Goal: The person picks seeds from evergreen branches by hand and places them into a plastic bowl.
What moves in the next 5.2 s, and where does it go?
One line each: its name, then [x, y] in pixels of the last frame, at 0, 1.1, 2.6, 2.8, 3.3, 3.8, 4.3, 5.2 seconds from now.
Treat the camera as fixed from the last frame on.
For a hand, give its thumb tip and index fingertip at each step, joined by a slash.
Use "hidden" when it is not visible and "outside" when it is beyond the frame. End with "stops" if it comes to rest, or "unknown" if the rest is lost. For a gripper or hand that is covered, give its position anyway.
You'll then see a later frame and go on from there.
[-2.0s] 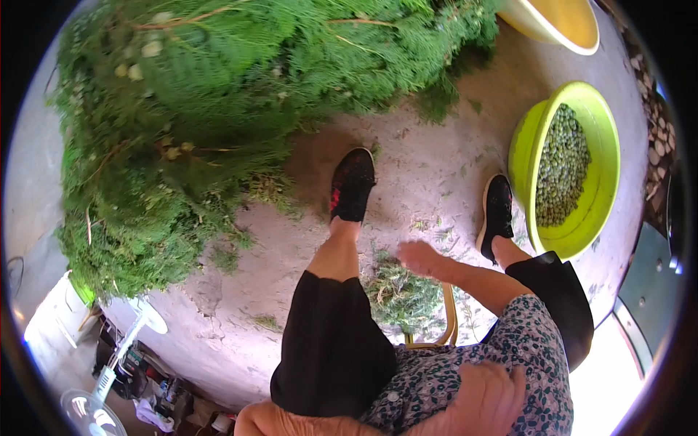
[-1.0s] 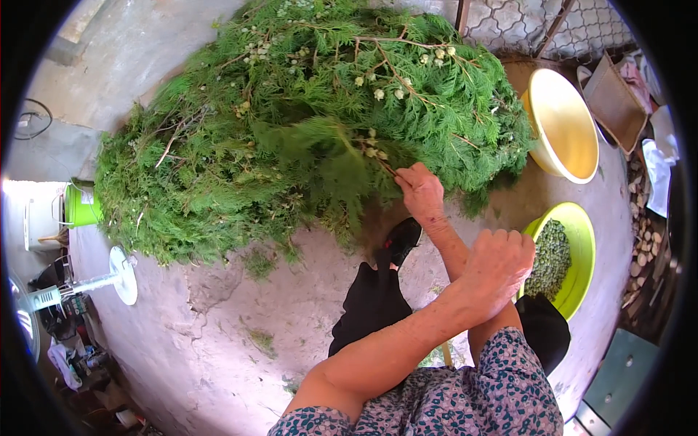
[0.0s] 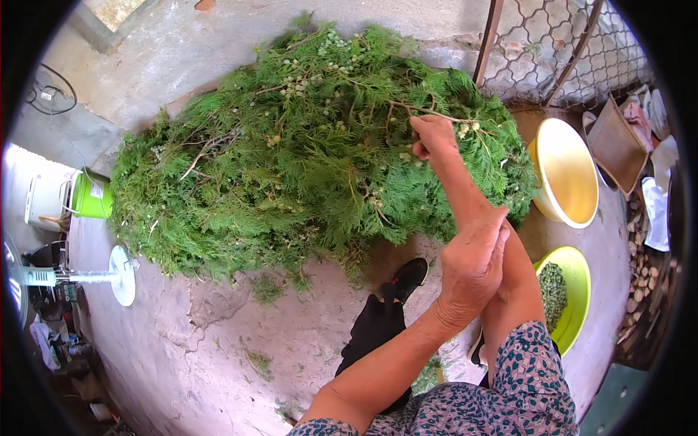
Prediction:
large forked evergreen branch with seed cones: [428, 125] [450, 151] [450, 151] [438, 145] [443, 163] [456, 188] [462, 202] [540, 284]
left hand: [499, 231]/[502, 210] [490, 222]/[489, 205] [463, 194]/[467, 190] [451, 190]/[455, 186] [449, 185]/[455, 179] [459, 189]/[463, 183] [434, 187]/[436, 181] [416, 305]/[420, 294]
right hand: [413, 120]/[413, 132] [440, 168]/[444, 153] [439, 149]/[445, 136] [422, 143]/[431, 134] [443, 172]/[447, 165] [468, 219]/[472, 210] [514, 249]/[519, 239] [575, 345]/[585, 339]

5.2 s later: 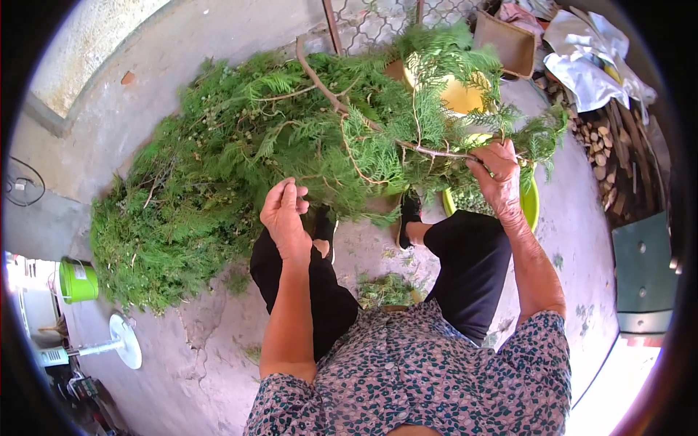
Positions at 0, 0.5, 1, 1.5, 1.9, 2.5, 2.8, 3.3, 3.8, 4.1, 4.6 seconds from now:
large forked evergreen branch with seed cones: [393, 136] [399, 140] [395, 171] [398, 199] [406, 215] [386, 205] [383, 210] [408, 199] [419, 197] [433, 210] [402, 215]
left hand: [291, 184]/[293, 178] [308, 186]/[295, 171] [296, 196]/[290, 215] [398, 160]/[405, 123] [399, 126]/[397, 124] [281, 138]/[274, 119] [303, 150]/[302, 144] [337, 201]/[331, 195] [389, 219]/[398, 203] [419, 228]/[425, 219] [340, 183]/[323, 175]
right hand: [473, 165]/[476, 154] [469, 195]/[474, 184] [453, 221]/[461, 215] [447, 248]/[455, 239] [445, 246]/[449, 240] [449, 241]/[452, 233] [454, 238]/[457, 230] [471, 229]/[474, 220] [487, 211]/[490, 201] [473, 196]/[473, 189] [465, 176]/[462, 172]

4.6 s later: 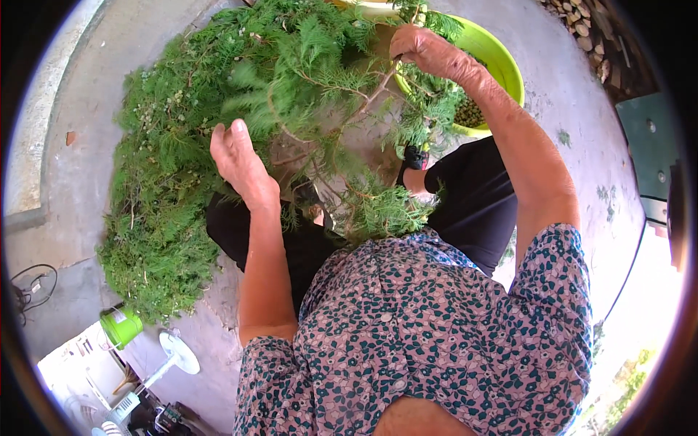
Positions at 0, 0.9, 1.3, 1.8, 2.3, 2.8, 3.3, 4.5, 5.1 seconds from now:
large forked evergreen branch with seed cones: [344, 125] [327, 135] [320, 126] [304, 124] [293, 125] [283, 140] [284, 139] [266, 139] [271, 136]
left hand: [244, 124]/[231, 124] [315, 101]/[313, 121] [293, 93]/[301, 101] [247, 78]/[256, 80] [258, 86]/[267, 94] [237, 102]/[251, 118] [224, 106]/[236, 124] [187, 119]/[202, 131] [196, 118]/[208, 139]
right hand: [401, 58]/[395, 54] [366, 128]/[361, 120] [411, 150]/[410, 142] [393, 153]/[392, 141] [378, 137]/[342, 109] [414, 74]/[419, 67] [440, 81]/[439, 60] [405, 87]/[399, 89] [372, 89]/[374, 89]

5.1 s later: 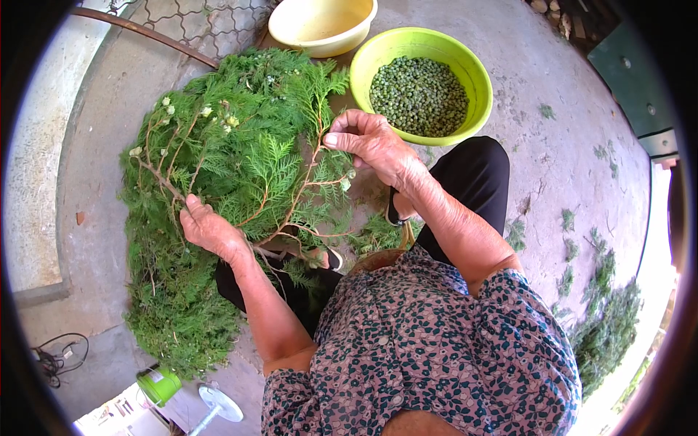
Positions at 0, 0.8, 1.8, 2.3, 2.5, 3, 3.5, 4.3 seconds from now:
large forked evergreen branch with seed cones: [253, 202] [254, 195] [249, 186] [258, 167] [261, 166] [268, 177] [274, 174] [256, 179]
small handful of green seed cones: hidden hidden [313, 98] [272, 123] [270, 126] hidden hidden hidden
left hand: [188, 197]/[203, 213] [184, 197]/[196, 199] [213, 165]/[195, 169] [270, 139]/[262, 133] [268, 143]/[262, 138] [232, 144]/[238, 147] [219, 141]/[230, 145] [213, 156]/[213, 156]
right hand: [326, 139]/[331, 137] [375, 106]/[377, 105] [330, 83]/[311, 90] [276, 109]/[270, 116] [277, 113]/[272, 118] [440, 53]/[451, 35] [390, 142]/[384, 130] [419, 122]/[420, 109]

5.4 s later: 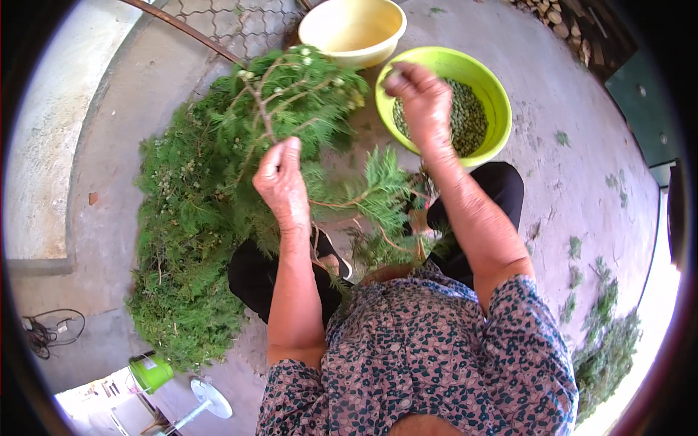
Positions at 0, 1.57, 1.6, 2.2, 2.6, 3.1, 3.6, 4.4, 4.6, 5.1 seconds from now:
large forked evergreen branch with seed cones: [303, 169] [291, 190] [291, 190] [287, 197] [286, 193] [256, 176] [272, 183] [281, 185] [277, 183] [290, 164]
small handful of green seed cones: hidden hidden hidden hidden hidden [439, 118] [440, 118] [478, 84] hidden hidden
left hand: [293, 143]/[291, 141] [240, 156]/[239, 156] [239, 156]/[239, 155] [231, 164]/[230, 161] [229, 167]/[227, 162] [213, 173]/[210, 169] [229, 171]/[228, 167] [241, 171]/[238, 167] [239, 161]/[235, 157] [251, 137]/[252, 135]
right hand: [390, 80]/[389, 68] [416, 156]/[403, 133] [417, 156]/[405, 134] [402, 153]/[397, 137] [410, 132]/[411, 123] [450, 115]/[439, 107] [449, 110]/[439, 109] [479, 75]/[474, 76] [448, 115]/[444, 115] [370, 206]/[361, 176]

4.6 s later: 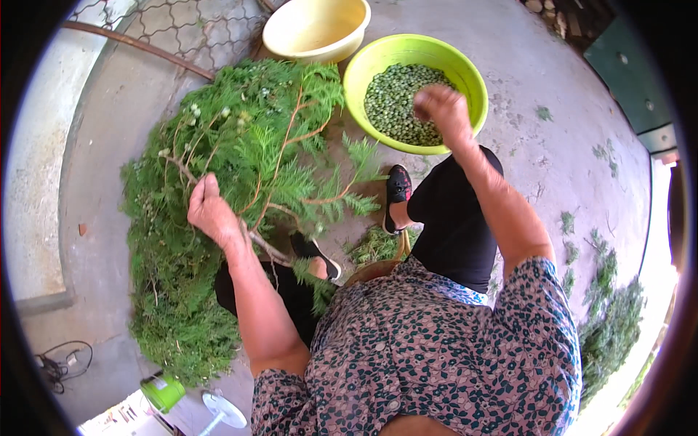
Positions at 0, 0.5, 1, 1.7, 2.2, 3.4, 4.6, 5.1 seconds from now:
large forked evergreen branch with seed cones: [251, 194] [261, 174] [273, 174] [320, 197] [336, 208] stops
small handful of green seed cones: hidden hidden hidden [320, 175] [328, 161] [335, 167] hidden hidden
left hand: [210, 177]/[207, 173] [219, 152]/[220, 150] [248, 145]/[244, 144] [327, 192]/[322, 170] [322, 179]/[325, 174] [314, 173]/[314, 176] [312, 174]/[315, 175] [289, 185]/[286, 199]
right hand: [419, 103]/[415, 104] [344, 207]/[333, 177] [347, 206]/[342, 188] [316, 161]/[311, 163] [339, 144]/[329, 143] [333, 179]/[328, 165] [366, 130]/[362, 118] [350, 197]/[352, 191]

